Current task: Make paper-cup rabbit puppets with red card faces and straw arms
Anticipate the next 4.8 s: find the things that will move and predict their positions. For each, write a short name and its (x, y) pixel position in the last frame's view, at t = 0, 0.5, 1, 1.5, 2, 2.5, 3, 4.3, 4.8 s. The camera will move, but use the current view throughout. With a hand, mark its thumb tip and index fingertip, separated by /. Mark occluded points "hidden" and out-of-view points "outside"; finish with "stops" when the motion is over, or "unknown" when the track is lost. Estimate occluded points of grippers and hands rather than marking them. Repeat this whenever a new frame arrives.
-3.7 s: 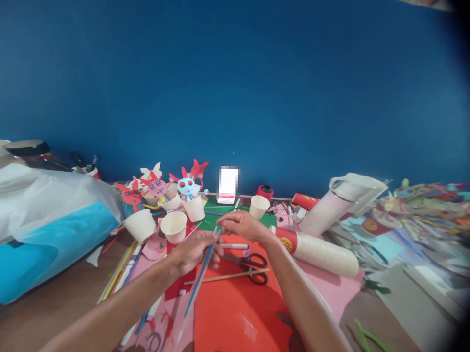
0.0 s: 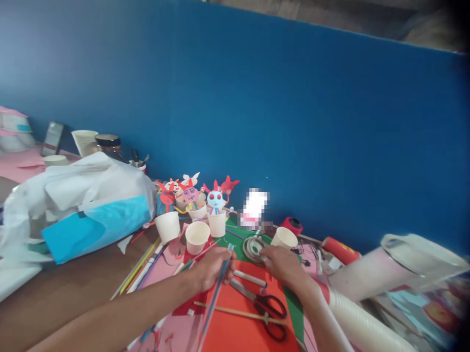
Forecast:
blue and white strips: (218, 287) (215, 284) (214, 291) (214, 290) (218, 292) (217, 288) (216, 293) (218, 292) (214, 277)
left hand: (234, 252)/(235, 258) (231, 250)/(231, 255) (234, 256)/(234, 261) (236, 253)/(235, 258) (238, 256)/(234, 261) (238, 256)/(234, 264) (241, 261)/(240, 265) (239, 262)/(240, 269) (232, 250)/(233, 254)
right hand: (270, 259)/(261, 253) (248, 243)/(244, 247) (242, 247)/(236, 241) (238, 251)/(229, 243) (239, 252)/(229, 249) (238, 251)/(230, 250) (237, 250)/(232, 251) (237, 249)/(233, 252) (259, 237)/(252, 238)

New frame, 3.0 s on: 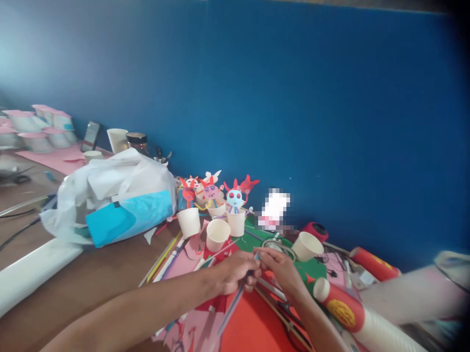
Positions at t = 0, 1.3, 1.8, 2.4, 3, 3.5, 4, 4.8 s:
blue and white strips: (239, 292) (241, 292) (236, 277) (236, 274) (231, 253) (229, 249) (215, 229) (208, 221)
thin wide tape ring: (278, 252) (278, 252) (278, 252) (278, 253) (252, 267) (255, 270) stops
left hand: (266, 263)/(263, 267) (262, 264)/(263, 271) (254, 251)/(255, 255) (258, 245)/(259, 250) (250, 224)/(253, 227) (249, 223)/(251, 225) (231, 200)/(235, 201) (222, 190)/(227, 191)
right hand: (260, 252)/(253, 252) (260, 250)/(255, 252) (283, 240)/(274, 240) (291, 260)/(286, 260) (266, 275)/(261, 275) (289, 274)/(285, 276) (267, 284)/(261, 284) (255, 291)/(252, 295)

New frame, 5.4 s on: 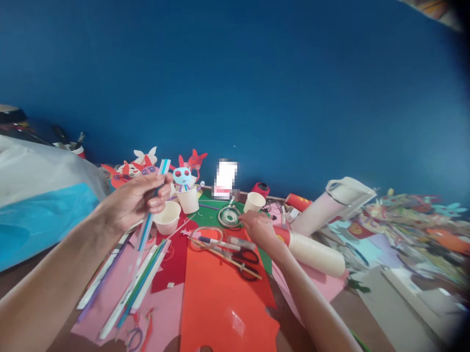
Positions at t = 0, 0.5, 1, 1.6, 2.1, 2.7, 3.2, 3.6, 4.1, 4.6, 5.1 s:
blue and white strips: (150, 213) (174, 237) (179, 237) (183, 248) (184, 244) (181, 260) (185, 259) stops
small clear tape roll: (229, 216) (229, 216) (223, 214) (218, 224) (221, 221) (214, 231) (212, 225) (217, 229) (215, 230) (218, 233) (214, 224)
left hand: (167, 182)/(171, 182) (197, 204)/(199, 209) (205, 206)/(205, 213) (214, 220)/(207, 225) (211, 219)/(207, 221) (211, 217)/(208, 237) (209, 215)/(211, 232) (211, 216)/(216, 235) (211, 218)/(213, 235) (217, 224)/(214, 241) (209, 213)/(216, 234)
right hand: (244, 220)/(240, 221) (233, 224)/(231, 223) (235, 218)/(230, 218) (232, 220)/(225, 225) (227, 225)/(222, 219) (214, 237)/(213, 233) (224, 229)/(216, 222) (226, 225)/(219, 224) (225, 236)/(219, 227) (226, 237)/(225, 235) (225, 234)/(221, 224)

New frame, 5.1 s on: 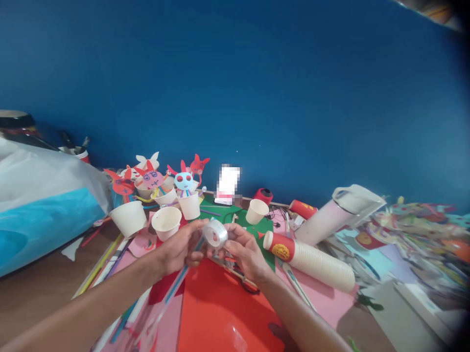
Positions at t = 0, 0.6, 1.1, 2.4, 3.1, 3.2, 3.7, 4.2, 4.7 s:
right hand: (227, 244)/(222, 233) (218, 248)/(215, 235) (220, 245)/(221, 237) (219, 244)/(216, 234) (219, 247)/(213, 231) (221, 249)/(214, 232) (223, 246)/(220, 236) (223, 248)/(219, 236) (220, 242)/(215, 234)

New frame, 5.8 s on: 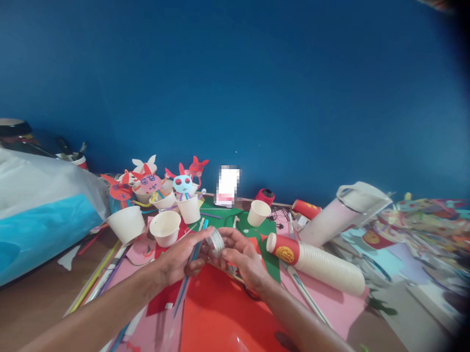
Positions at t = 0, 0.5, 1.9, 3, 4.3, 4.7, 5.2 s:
left hand: (213, 227)/(215, 251) (210, 222)/(216, 253) (219, 236)/(214, 249) (215, 228)/(218, 247) (212, 223)/(220, 254) (212, 226)/(218, 250) (212, 225)/(217, 241)
right hand: (222, 255)/(218, 236) (218, 252)/(216, 238) (218, 250)/(216, 236) (218, 251)/(213, 234) (220, 254)/(218, 240) (220, 250)/(219, 245) (228, 241)/(225, 232)

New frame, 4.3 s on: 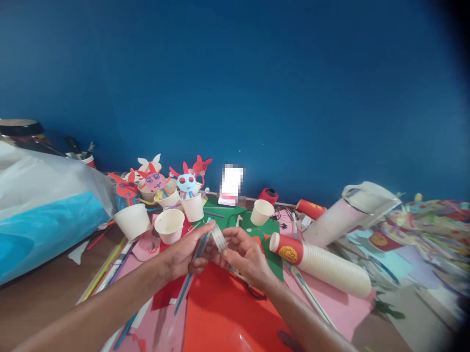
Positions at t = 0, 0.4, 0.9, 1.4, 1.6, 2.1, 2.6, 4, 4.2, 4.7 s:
left hand: (215, 221)/(222, 251) (215, 224)/(220, 247) (215, 223)/(219, 239) (216, 223)/(225, 249) (215, 223)/(220, 245) (217, 227)/(217, 242) (215, 224)/(217, 247) (214, 225)/(221, 245) (215, 225)/(222, 248) (214, 227)/(218, 240)
right hand: (223, 252)/(221, 238) (223, 248)/(222, 242) (231, 239)/(227, 231) (229, 249)/(225, 225) (228, 249)/(228, 224) (226, 246)/(230, 223) (225, 251)/(225, 224) (227, 248)/(228, 222) (228, 246)/(230, 221) (229, 242)/(232, 220)

